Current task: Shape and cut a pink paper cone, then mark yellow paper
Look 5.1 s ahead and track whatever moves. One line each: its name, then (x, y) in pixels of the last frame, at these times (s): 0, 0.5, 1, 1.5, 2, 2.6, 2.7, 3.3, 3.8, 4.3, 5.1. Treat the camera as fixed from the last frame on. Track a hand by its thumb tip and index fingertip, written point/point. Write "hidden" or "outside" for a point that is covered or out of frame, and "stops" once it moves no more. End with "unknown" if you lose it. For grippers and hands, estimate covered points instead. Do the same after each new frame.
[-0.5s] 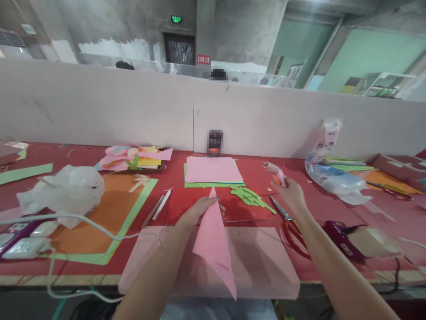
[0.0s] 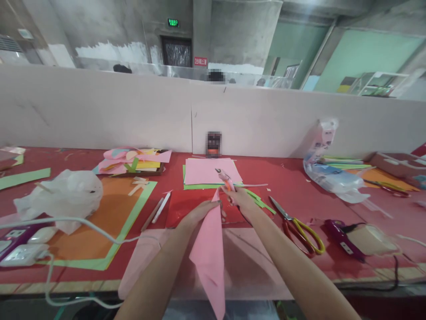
pink paper cone: (209, 247) (206, 251) (203, 253) (206, 252) (216, 235) (216, 237) (216, 238) (211, 255) (204, 255) (208, 256) (216, 237)
pink hot glue gun: (227, 180) (221, 181) (220, 181) (220, 183) (239, 185) (238, 183) (233, 180) (217, 179) (217, 178) (215, 180) (235, 199)
left hand: (221, 201)/(222, 207) (220, 199)/(223, 206) (217, 196)/(223, 206) (221, 200)/(223, 209) (215, 195)/(217, 202) (218, 197)/(219, 203) (220, 198)/(220, 204) (225, 201)/(226, 209) (216, 193)/(225, 205) (222, 198)/(224, 209) (216, 194)/(216, 201)
right hand: (221, 187)/(224, 191) (217, 192)/(218, 195) (218, 191)/(221, 195) (216, 193)/(220, 195) (236, 196)/(243, 194) (233, 197)/(242, 191) (228, 193)/(237, 189) (220, 189)/(221, 193) (220, 190)/(223, 194) (219, 191)/(222, 194) (246, 211)/(249, 207)

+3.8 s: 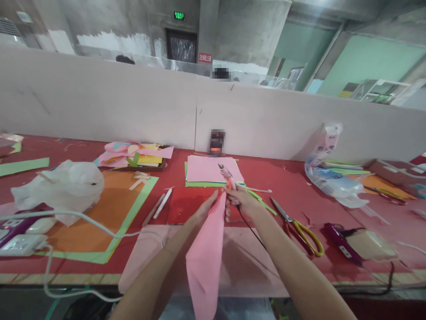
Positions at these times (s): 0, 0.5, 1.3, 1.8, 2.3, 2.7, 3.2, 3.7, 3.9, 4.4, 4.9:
pink paper cone: (206, 252) (210, 254) (218, 235) (217, 235) (218, 236) stops
pink hot glue gun: (228, 177) (227, 179) (243, 198) (241, 198) (244, 202) (244, 203) (242, 199) (237, 183) (233, 183) (227, 183) (229, 182)
left hand: (219, 192)/(228, 204) (226, 197)/(227, 208) (219, 193)/(218, 200) (221, 194)/(217, 202) (220, 194)/(219, 202) (220, 194)/(219, 201) (221, 194)/(222, 202) (223, 196)/(223, 203) (223, 197)/(222, 203) (224, 198)/(224, 203) (224, 198)/(226, 203)
right hand: (224, 188)/(227, 192) (223, 190)/(226, 193) (248, 211)/(252, 207) (249, 211)/(252, 206) (251, 214)/(254, 208) (250, 215)/(254, 208) (243, 212)/(251, 209) (232, 194)/(238, 201) (229, 193)/(231, 200) (223, 192)/(227, 196) (225, 192)/(228, 196)

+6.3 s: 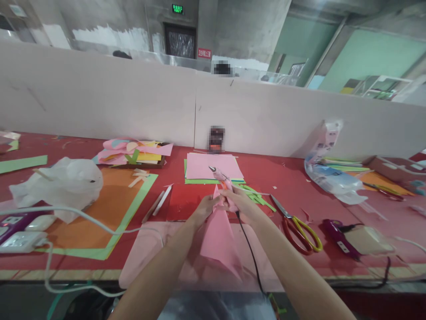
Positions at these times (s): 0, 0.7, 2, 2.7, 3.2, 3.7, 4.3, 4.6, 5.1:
pink hot glue gun: (224, 180) (244, 188) (239, 197) (238, 194) (238, 194) (239, 199) (242, 200) (267, 184) (273, 183)
right hand: (218, 190)/(222, 196) (246, 201)/(252, 200) (244, 209)/(247, 205) (247, 208)/(248, 200) (248, 209)/(247, 201) (249, 214)/(249, 205) (247, 212)/(252, 207) (260, 192)/(271, 190) (271, 183)/(274, 188)

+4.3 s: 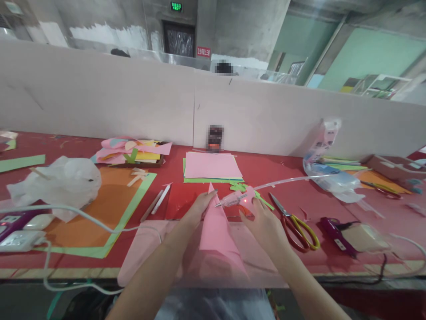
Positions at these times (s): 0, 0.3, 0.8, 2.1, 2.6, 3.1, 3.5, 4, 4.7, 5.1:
pink hot glue gun: (240, 198) (266, 183) (272, 182) (267, 186) stops
right hand: (246, 211)/(250, 206) (258, 191)/(270, 189) (269, 181)/(273, 186) (227, 202)/(221, 209) (224, 201)/(218, 207) (221, 202)/(215, 208) (222, 202)/(214, 208) (224, 202)/(218, 208) (225, 201)/(221, 208) (224, 198)/(220, 203)

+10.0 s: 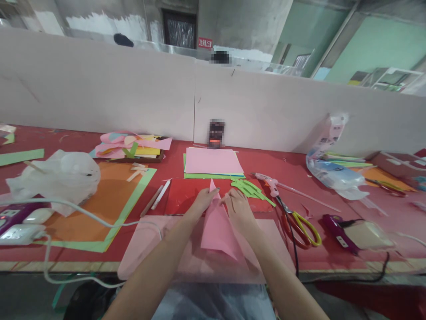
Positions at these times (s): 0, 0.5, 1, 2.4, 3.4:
right hand: (227, 197)/(222, 206) (226, 195)/(223, 205) (226, 194)/(223, 203) (224, 199)/(220, 202) (232, 205)/(228, 212)

